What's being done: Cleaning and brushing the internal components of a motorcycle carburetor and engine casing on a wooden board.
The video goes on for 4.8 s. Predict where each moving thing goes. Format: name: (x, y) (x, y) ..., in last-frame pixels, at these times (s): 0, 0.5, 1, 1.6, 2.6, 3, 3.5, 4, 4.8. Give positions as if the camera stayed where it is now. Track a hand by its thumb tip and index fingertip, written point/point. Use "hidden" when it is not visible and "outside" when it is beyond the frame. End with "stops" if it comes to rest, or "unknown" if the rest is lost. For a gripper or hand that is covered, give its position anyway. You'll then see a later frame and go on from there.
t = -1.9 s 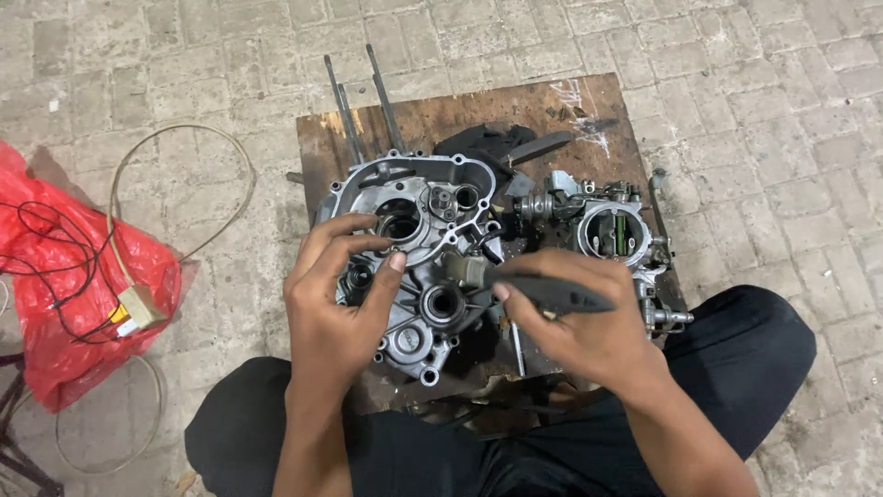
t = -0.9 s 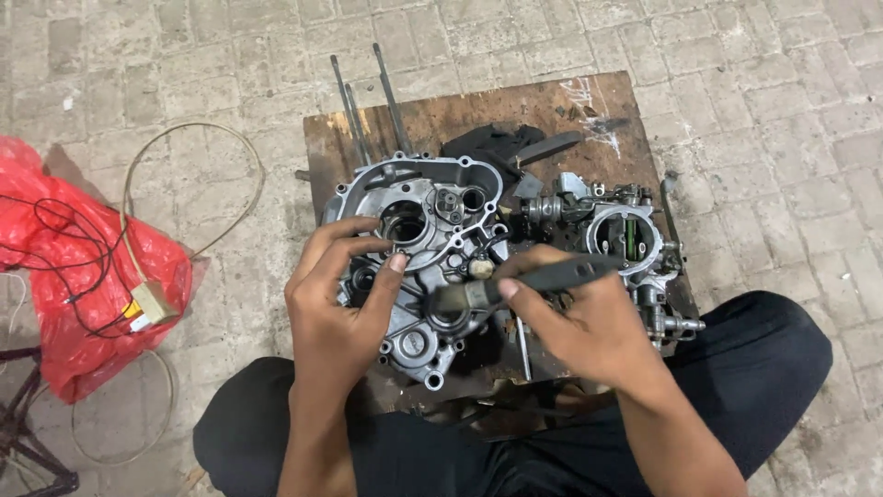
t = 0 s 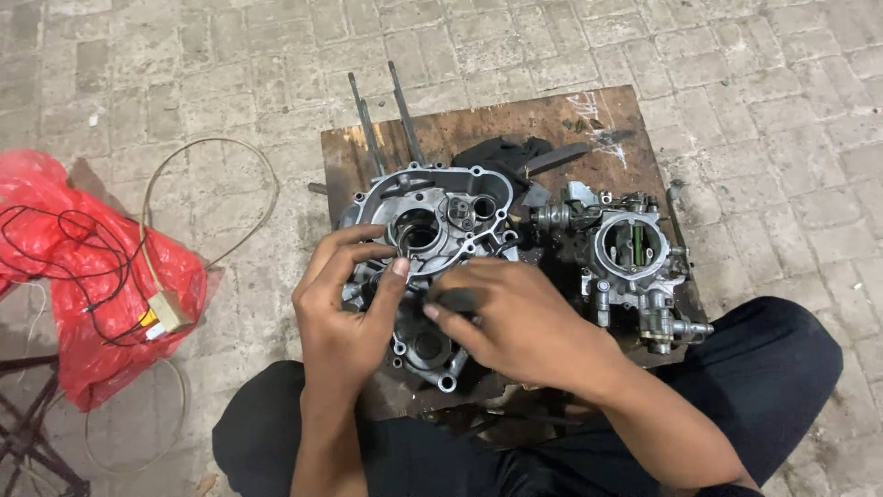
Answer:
black-handled paintbrush: (447, 304) (445, 306) (547, 341) (526, 363) (480, 241) (484, 245) (490, 251) (472, 266) (518, 247)
left hand: (404, 255)/(398, 254) (396, 255)/(393, 253) (398, 265)/(387, 254) (404, 262)/(392, 264) (408, 255)/(415, 272) (402, 260)/(407, 277) stops
right hand: (440, 310)/(448, 320) (449, 309)/(457, 331) (522, 334)/(540, 358) (502, 378)/(515, 391) (457, 239)/(475, 244) (461, 234)/(483, 244) (465, 239)/(483, 249) (453, 257)/(469, 268) (477, 236)/(489, 269)

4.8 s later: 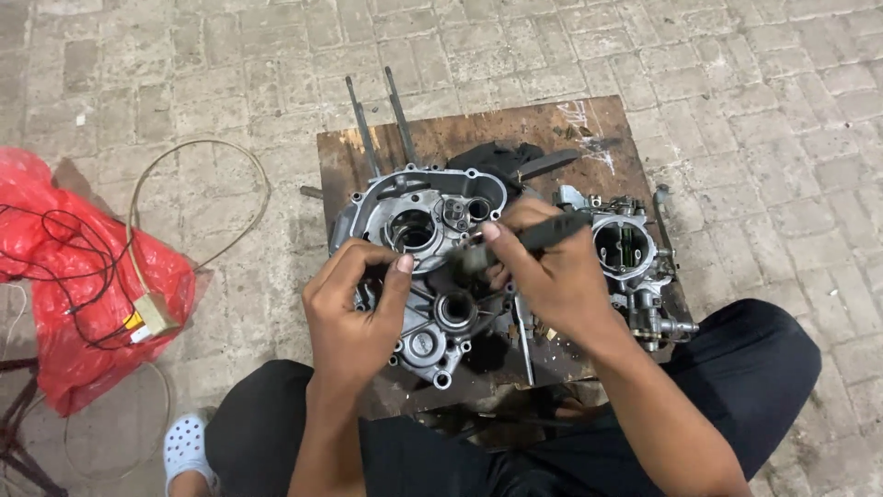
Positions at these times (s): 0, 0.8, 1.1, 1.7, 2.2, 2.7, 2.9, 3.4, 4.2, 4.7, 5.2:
black-handled paintbrush: (519, 243) (485, 262) (490, 257) (452, 263) (507, 281) (553, 309) (533, 288) (552, 294) (528, 305) (519, 312) (525, 317)
left hand: (401, 248)/(406, 269) (370, 233)/(378, 254) (370, 236)/(380, 255) (375, 236)/(383, 258) (377, 238)/(388, 260) (396, 241)/(400, 264) (396, 241)/(403, 262) (397, 243)/(409, 248) (408, 245)/(411, 257) (407, 246)/(412, 259) (416, 258)/(411, 260)
right hand: (479, 232)/(491, 265) (450, 263)/(464, 286) (476, 267)/(495, 292) (448, 281)/(477, 290) (481, 291)/(500, 307) (523, 297)/(534, 325) (508, 285)/(512, 301) (518, 300)/(519, 290) (495, 310)/(499, 308) (489, 323)/(494, 320) (510, 322)/(522, 327)

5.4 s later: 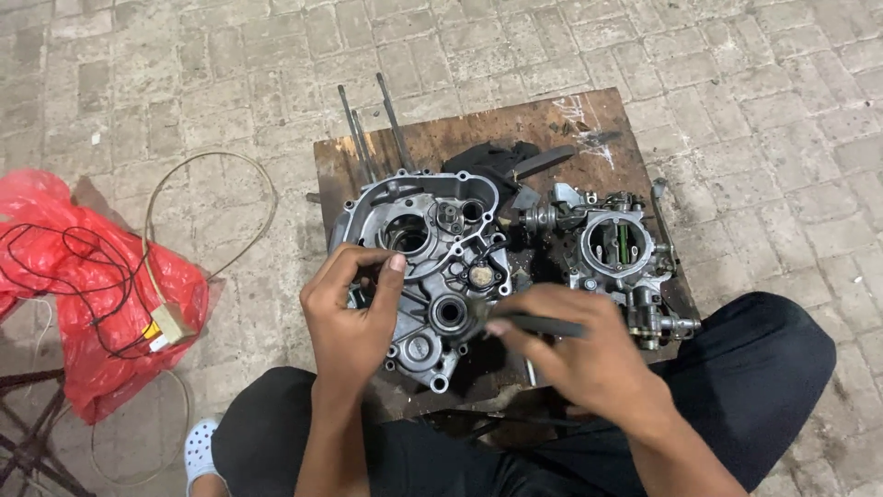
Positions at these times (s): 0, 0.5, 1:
black-handled paintbrush: (521, 320) (582, 325) (556, 338)
right hand: (498, 328)/(499, 326) (546, 330)/(550, 305) (534, 344)/(534, 332)

